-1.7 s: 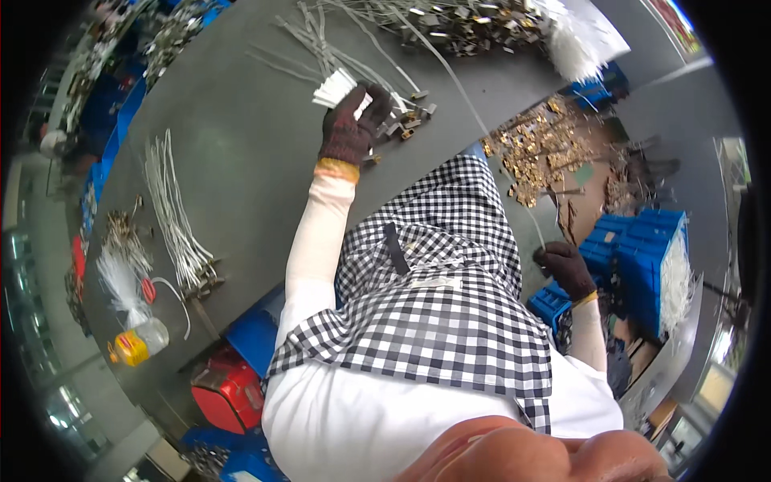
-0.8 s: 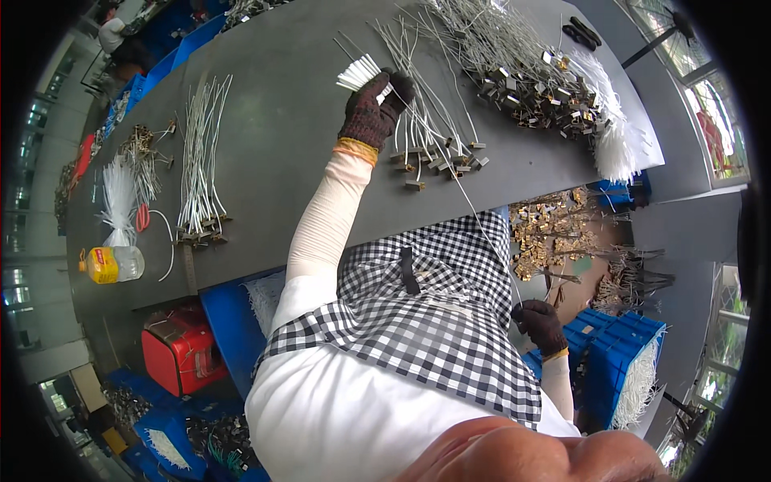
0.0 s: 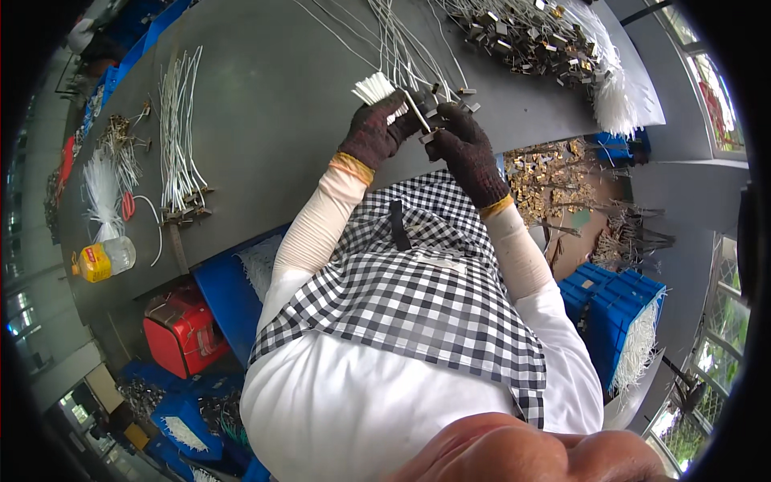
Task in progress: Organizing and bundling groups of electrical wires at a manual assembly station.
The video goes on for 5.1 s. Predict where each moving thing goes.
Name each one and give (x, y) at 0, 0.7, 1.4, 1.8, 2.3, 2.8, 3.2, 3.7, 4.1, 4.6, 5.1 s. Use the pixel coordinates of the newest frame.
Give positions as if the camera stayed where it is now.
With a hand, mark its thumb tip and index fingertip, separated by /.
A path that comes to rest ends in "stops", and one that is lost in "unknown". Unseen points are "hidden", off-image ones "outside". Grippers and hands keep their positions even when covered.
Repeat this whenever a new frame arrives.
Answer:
bundle of short white sleeves: (377, 92) (361, 71) (460, 93) (462, 65) (442, 49) (417, 33) (412, 78) (359, 32) hidden hidden hidden
wire with metal terminal: hidden hidden (511, 62) (523, 155) (480, 144) (472, 104) (447, 32) (417, 25) hidden hidden hidden
left hand: (403, 95)/(416, 89) (383, 82)/(385, 90) (476, 107)/(478, 113) (479, 82)/(490, 80) unknown
right hand: (441, 133)/(439, 112) (497, 60)/(505, 46) (540, 179)/(538, 179) (538, 286)/(538, 287) (524, 281)/(523, 282) (513, 246)/(509, 243) (450, 109)/(442, 89) (450, 78)/(443, 74) (454, 59)/(463, 60) (503, 63)/(502, 50) (502, 47)/(500, 27)

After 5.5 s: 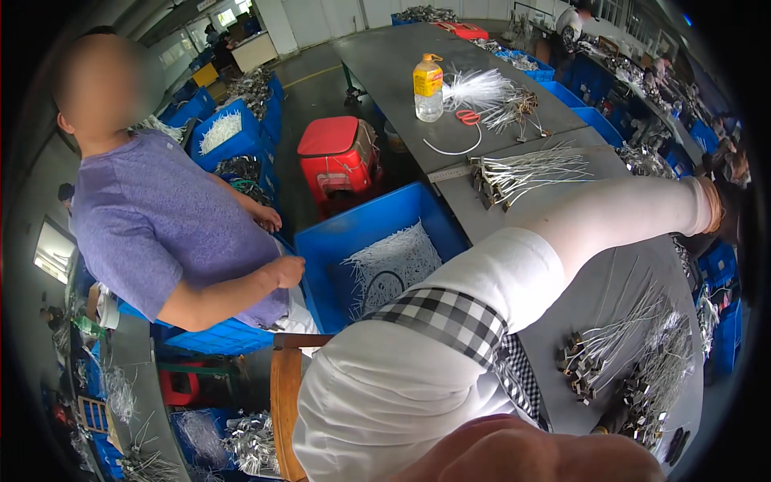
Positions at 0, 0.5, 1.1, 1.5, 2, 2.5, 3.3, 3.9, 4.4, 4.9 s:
bundle of short white sleeves: hidden (658, 342) (613, 372) (664, 302) (631, 324) (621, 302) (626, 276) (638, 268) (636, 274) (647, 275)
wire with metal terminal: hidden hidden (577, 445) (563, 444) (593, 418) (582, 366) (573, 371) (580, 371) (578, 373) (587, 364)
left hand: (713, 243)/(717, 221) (648, 354)/(650, 352) (608, 386)/(602, 390) (659, 323)/(658, 325) (629, 339)/(629, 345) (622, 319)/(626, 321) (628, 290)/(632, 290) (640, 282)/(642, 280) (638, 287)/(640, 289) (647, 292)/(649, 294)
right hand: (630, 397)/(643, 388) (602, 433)/(611, 426) outside outside (484, 472)/(479, 472) (524, 416)/(520, 415) (495, 443)/(492, 440) (486, 450)/(482, 448) (489, 446)/(485, 442) (508, 428)/(508, 422)

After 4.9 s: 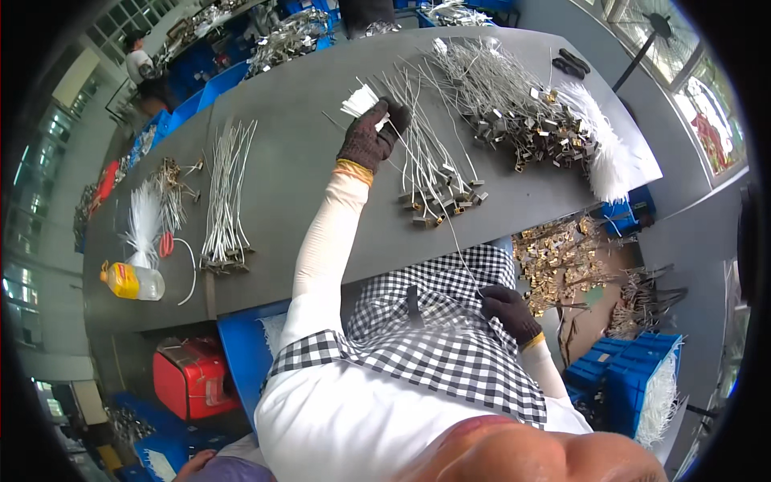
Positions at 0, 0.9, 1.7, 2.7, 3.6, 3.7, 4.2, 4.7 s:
bundle of short white sleeves: (363, 104) (394, 140) (393, 178) (467, 191) (404, 126) (390, 121) (401, 119) (430, 180)
wire with metal terminal: (438, 205) (417, 156) (433, 142) hidden hidden hidden hidden hidden
wire with metal terminal: hidden hidden hidden (523, 161) (481, 219) (477, 219) (482, 217) (404, 124)
left hand: (381, 107)/(386, 104) (409, 147)/(418, 146) (413, 183)/(415, 185) (482, 200)/(486, 205) (423, 125)/(430, 123) (406, 117)/(413, 116) (419, 115)/(426, 114) (448, 185)/(451, 188)
right hand: (487, 300)/(480, 297) (459, 251)/(452, 239) (457, 184)/(456, 178) (542, 233)/(540, 239) (518, 331)/(513, 328) (519, 336)/(514, 335) (518, 349)/(514, 341) (464, 234)/(454, 230)

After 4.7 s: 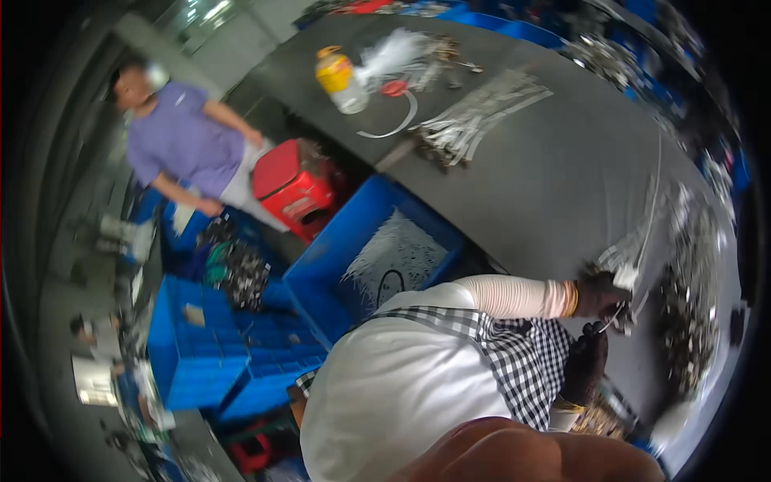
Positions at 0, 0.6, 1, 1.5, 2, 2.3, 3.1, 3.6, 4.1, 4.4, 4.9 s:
bundle of short white sleeves: (624, 277) (608, 246) (605, 247) (604, 249) (625, 279) (620, 332) (660, 255) (658, 220) (654, 257) (632, 300) (635, 267)
wire with metal terminal: (651, 223) (618, 211) (604, 282) hidden hidden hidden hidden hidden hidden hidden hidden
wire with metal terminal: hidden hidden hidden hidden (670, 331) (661, 342) (624, 355) (623, 342) (643, 308) (651, 287) (632, 294)
left hand: (629, 295)/(627, 299) (612, 259)/(607, 260) (605, 276)/(613, 284) (606, 268)/(602, 274) (621, 301)/(623, 308) (614, 352)/(613, 352) (664, 272)/(670, 274) (666, 232)/(668, 235) (656, 274)/(659, 282) (630, 329)/(636, 325) (633, 292)/(632, 299)
right hand: (598, 336)/(596, 326) (584, 313)/(586, 301) (581, 312)/(598, 293) (634, 334)/(647, 332) (649, 349)/(656, 347) (598, 396)/(592, 395) (510, 445)/(518, 442) (518, 443)/(517, 442) (551, 402)/(556, 399) (601, 341)/(603, 330) (609, 331)/(611, 320)

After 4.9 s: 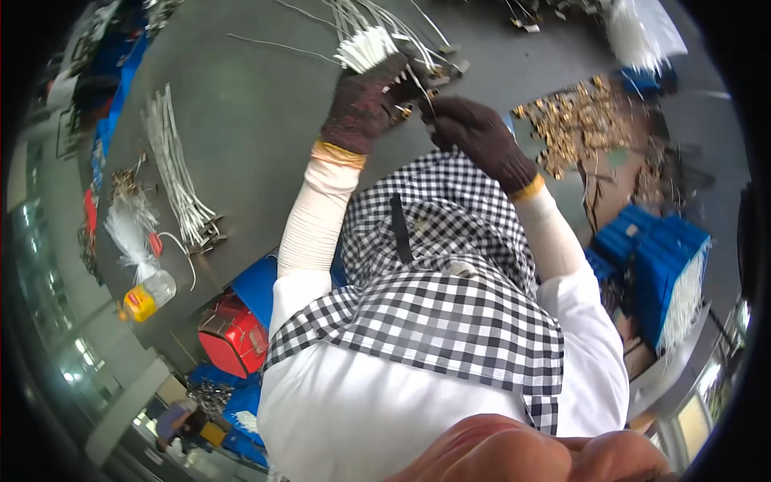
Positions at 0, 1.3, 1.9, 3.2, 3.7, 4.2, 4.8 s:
bundle of short white sleeves: (369, 51) (462, 71) (347, 10) outside outside (321, 7) (374, 67)
wire with metal terminal: hidden (525, 50) (467, 95) (466, 120) (453, 105) (428, 70) (397, 41)
left hand: (401, 66)/(417, 61) (485, 84)/(490, 83) outside outside outside (360, 18)/(372, 11) (429, 94)/(433, 63)
right hand: (443, 121)/(432, 107) (572, 178)/(568, 184) (540, 225)/(534, 221) (538, 231)/(531, 227) (547, 237)/(539, 231) (525, 208)/(519, 203) (443, 108)/(438, 75)

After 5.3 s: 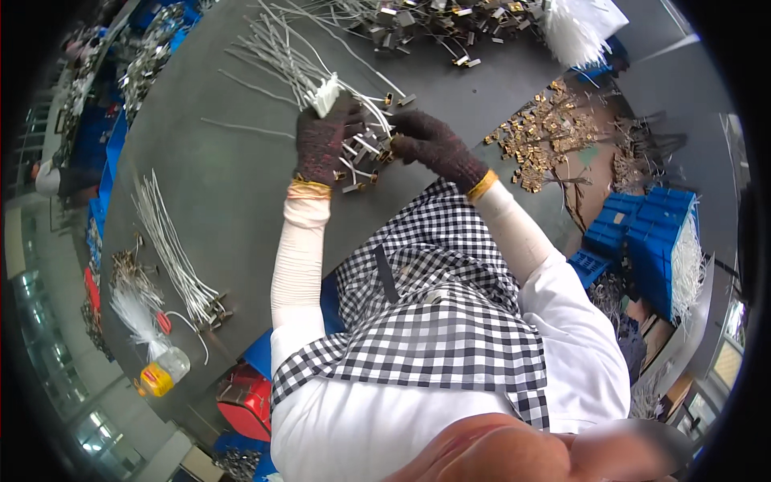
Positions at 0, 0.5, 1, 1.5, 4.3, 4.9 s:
bundle of short white sleeves: (325, 95) (414, 112) (434, 84) (331, 55) (330, 61) (365, 92)
wire with metal terminal: hidden (460, 48) (507, 158) (467, 154) (465, 157) (420, 113)
left hand: (346, 102)/(347, 102) (441, 120)/(448, 122) (467, 101)/(472, 89) (352, 47)/(364, 42) (351, 54)/(360, 46) (388, 92)/(408, 88)
right hand: (402, 134)/(398, 117) (487, 103)/(493, 99) (541, 283)/(537, 275) (541, 288)/(537, 279) (535, 285)/(529, 271) (496, 231)/(491, 217)

